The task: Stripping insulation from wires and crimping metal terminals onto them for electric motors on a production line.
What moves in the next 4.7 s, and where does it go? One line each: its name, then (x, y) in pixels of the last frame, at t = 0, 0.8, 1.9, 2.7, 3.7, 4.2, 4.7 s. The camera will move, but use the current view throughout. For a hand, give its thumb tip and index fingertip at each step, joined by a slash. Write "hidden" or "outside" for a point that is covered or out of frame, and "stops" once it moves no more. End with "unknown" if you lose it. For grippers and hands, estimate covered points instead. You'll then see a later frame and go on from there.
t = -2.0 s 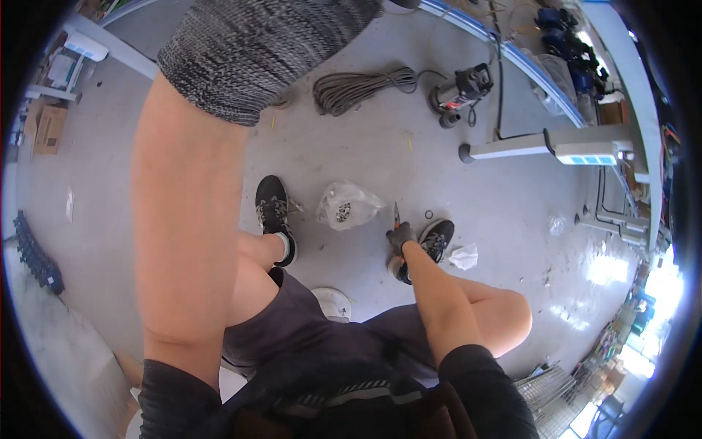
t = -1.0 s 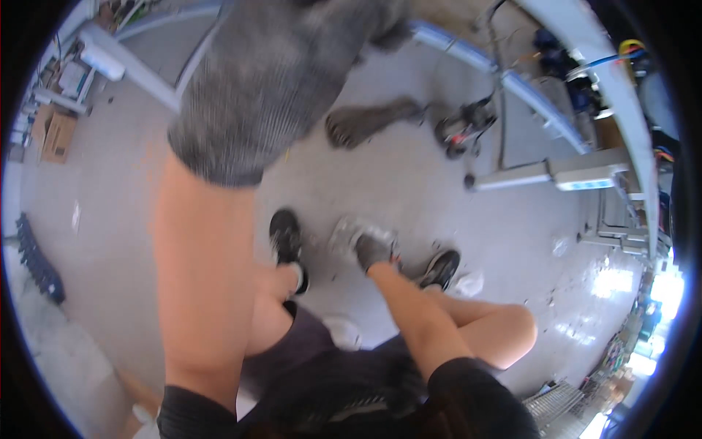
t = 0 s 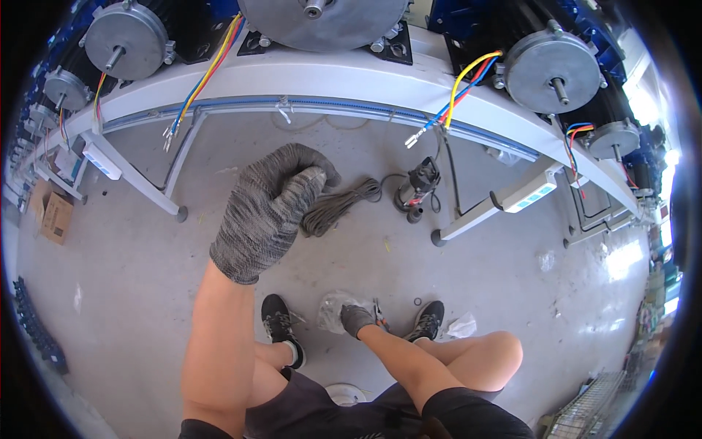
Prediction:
small metal crimp terminal: hidden (415, 244) (390, 105) (408, 119) (413, 121) hidden hidden
yellow motor wire: (461, 77) (461, 77) (463, 77) (481, 78) (479, 79) (456, 84) hidden
left hand: (318, 174)/(323, 176) (406, 229)/(401, 227) (369, 113)/(375, 100) (400, 130)/(399, 120) (409, 127)/(409, 126) (404, 131)/(401, 126) (399, 146)/(395, 147)
right hand: (342, 317)/(343, 313) (428, 252)/(420, 235) (448, 94)/(424, 96) (446, 108)/(429, 105) (438, 109)/(432, 105) (490, 125)/(452, 141) (392, 334)/(390, 326)

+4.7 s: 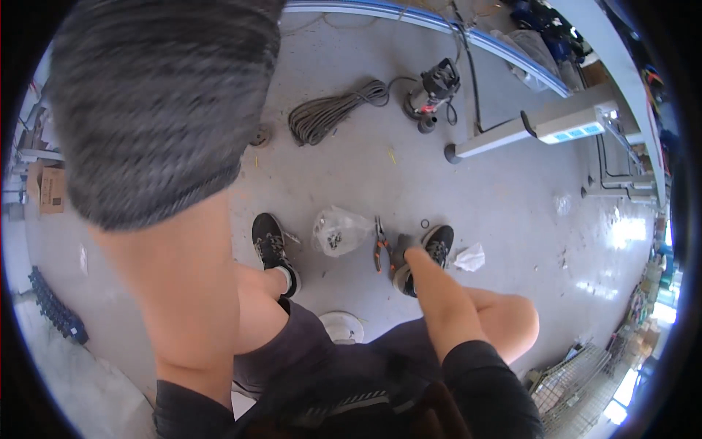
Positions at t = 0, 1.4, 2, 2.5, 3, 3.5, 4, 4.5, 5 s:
orange-handled needle-nose pliers: (381, 240) hidden (570, 68) (569, 69) (566, 73) (560, 74) (561, 82) (564, 89) (579, 92)
right hand: (432, 260)/(432, 251) (599, 185)/(568, 101) (539, 117)/(529, 89) (539, 120)/(531, 101) (539, 127)/(528, 101) (536, 138)/(524, 102) (532, 145)/(524, 105) (532, 157)/(521, 120) (543, 166)/(524, 133)

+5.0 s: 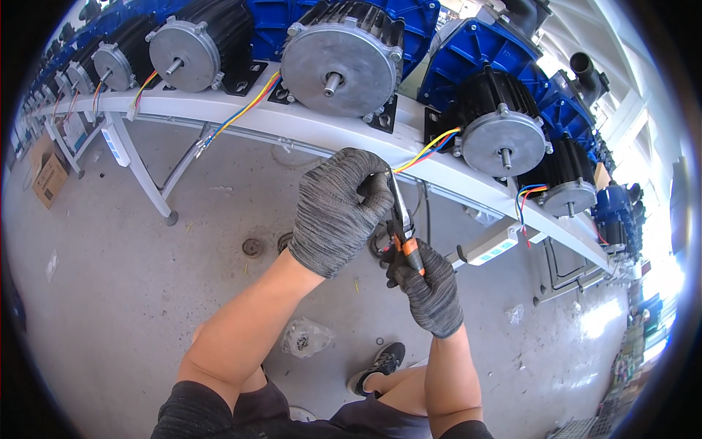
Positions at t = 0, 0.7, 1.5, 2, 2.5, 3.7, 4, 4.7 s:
left hand: (382, 180)/(383, 172) (379, 175)/(382, 177) (379, 175)/(380, 184) (383, 178)/(383, 186) (382, 176)/(384, 181) (384, 179)/(384, 180) (383, 180)/(383, 178) (380, 180)/(381, 170)
right hand: (403, 268)/(394, 255) (402, 263)/(399, 254) (404, 259)/(399, 235) (408, 252)/(404, 236) (405, 257)/(402, 238) (405, 261)/(401, 238) (406, 263)/(404, 235) (404, 271)/(398, 261)

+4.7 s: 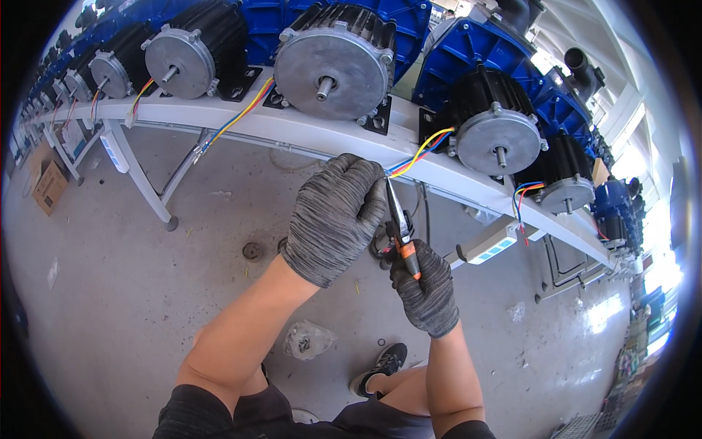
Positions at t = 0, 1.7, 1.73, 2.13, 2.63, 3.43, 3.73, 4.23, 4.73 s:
orange-handled needle-nose pliers: (404, 236) (403, 239) (403, 239) (397, 226) (431, 238) (409, 236) (401, 216) (402, 198) (404, 202)
left hand: (376, 182)/(377, 172) (376, 185)/(380, 187) (376, 184)/(380, 187) (376, 185)/(375, 185) (376, 177)/(380, 184) stops
right hand: (402, 272)/(396, 261) (402, 275)/(396, 257) (400, 276)/(393, 258) (401, 268)/(386, 254) (431, 268)/(422, 241) (401, 289)/(388, 266) (398, 270)/(389, 235) (402, 256)/(392, 219) (406, 260)/(398, 234)

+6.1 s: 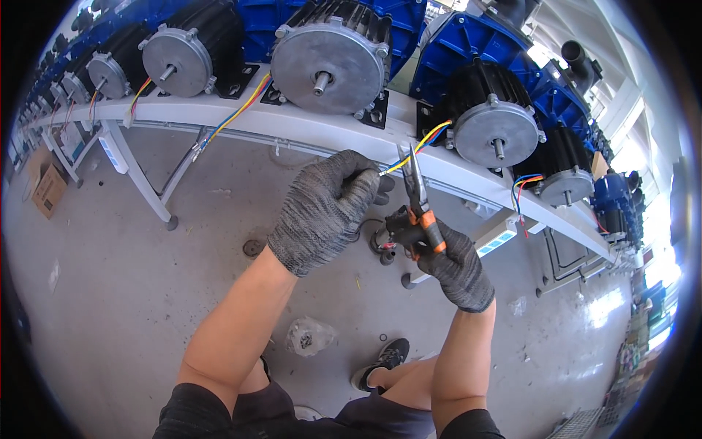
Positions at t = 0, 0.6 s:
orange-handled needle-nose pliers: (421, 209) (502, 205)
small metal crimp terminal: (383, 173) (397, 187)
left hand: (375, 174)/(379, 177) (391, 192)/(392, 194)
right hand: (423, 262)/(407, 222) (466, 218)/(464, 200)

